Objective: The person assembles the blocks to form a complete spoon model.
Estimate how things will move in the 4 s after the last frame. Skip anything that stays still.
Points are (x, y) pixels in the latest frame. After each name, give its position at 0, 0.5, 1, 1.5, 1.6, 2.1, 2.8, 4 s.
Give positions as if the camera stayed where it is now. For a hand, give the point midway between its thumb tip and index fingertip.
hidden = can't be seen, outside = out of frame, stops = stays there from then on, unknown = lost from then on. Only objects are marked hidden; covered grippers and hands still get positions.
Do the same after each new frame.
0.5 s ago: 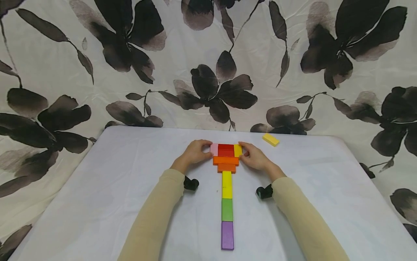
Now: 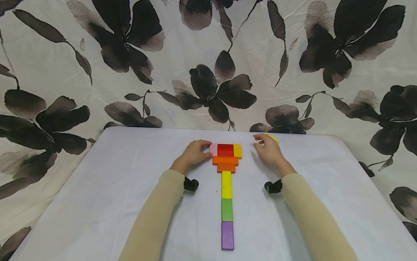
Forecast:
yellow rectangular block: (272, 138) (269, 139) (270, 139) (270, 139) (270, 139) (256, 136) (233, 137) hidden
right hand: (247, 140) (263, 139) (267, 140) (268, 141) (268, 141) (254, 137) (231, 138) unknown

